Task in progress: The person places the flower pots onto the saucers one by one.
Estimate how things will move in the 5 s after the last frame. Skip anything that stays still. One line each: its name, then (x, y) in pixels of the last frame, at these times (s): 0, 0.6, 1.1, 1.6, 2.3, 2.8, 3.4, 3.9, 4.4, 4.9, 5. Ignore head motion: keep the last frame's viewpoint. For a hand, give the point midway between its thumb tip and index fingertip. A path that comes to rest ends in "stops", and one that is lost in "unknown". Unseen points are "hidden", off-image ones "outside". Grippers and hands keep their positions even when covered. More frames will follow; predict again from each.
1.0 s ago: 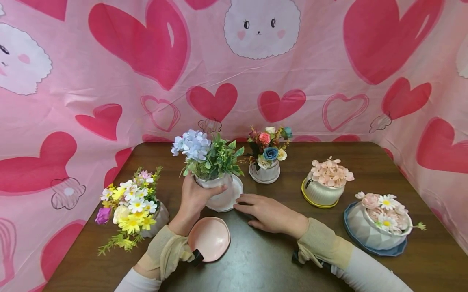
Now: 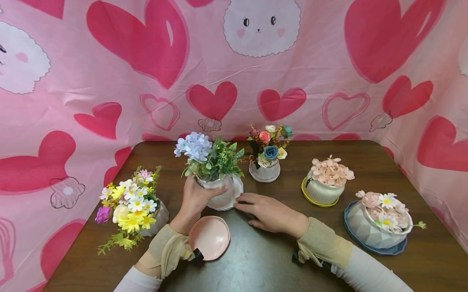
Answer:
white pot with blue flowers and green leaves: (211, 165) (212, 166) (213, 167) (214, 168) (216, 169) (216, 169) (217, 170) (218, 171) stops
left hand: (216, 175) (216, 176) (216, 176) (218, 177) (219, 179) (219, 179) (220, 181) (221, 182) stops

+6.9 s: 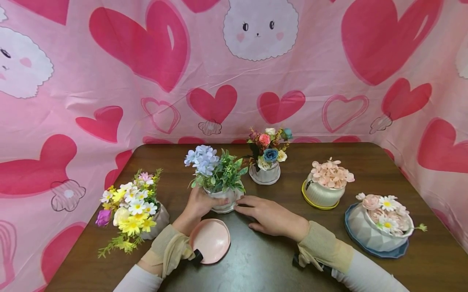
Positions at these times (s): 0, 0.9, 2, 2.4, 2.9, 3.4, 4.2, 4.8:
white pot with blue flowers and green leaves: (219, 178) (220, 179) (219, 179) (219, 179) (219, 179) (217, 178) (207, 168) (206, 167)
white saucer: (223, 205) (223, 205) (223, 205) (223, 205) (223, 205) (220, 205) (211, 193) (210, 190)
left hand: (221, 186) (221, 187) (213, 191) (207, 204) (211, 214) (214, 218) (206, 205) (205, 203)

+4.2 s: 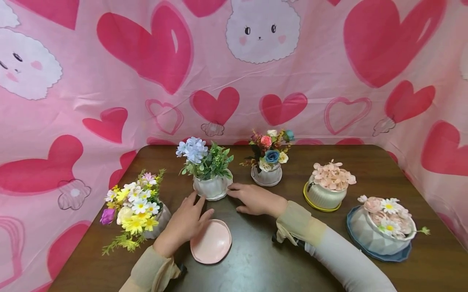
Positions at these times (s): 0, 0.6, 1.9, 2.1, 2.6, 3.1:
left hand: (208, 205) (207, 203) (195, 238) (184, 245) (171, 258) (153, 260)
right hand: (231, 203) (229, 200) (228, 238) (228, 245) (230, 254) (232, 258)

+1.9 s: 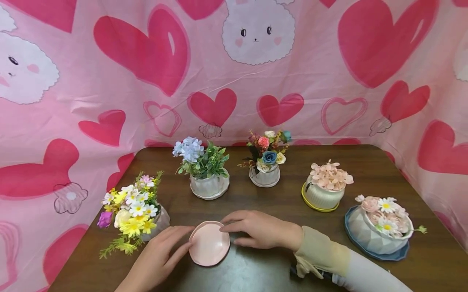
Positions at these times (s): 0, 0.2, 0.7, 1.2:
left hand: (193, 240) (183, 247) (169, 260) (151, 262)
right hand: (227, 239) (226, 246) (229, 255) (230, 260)

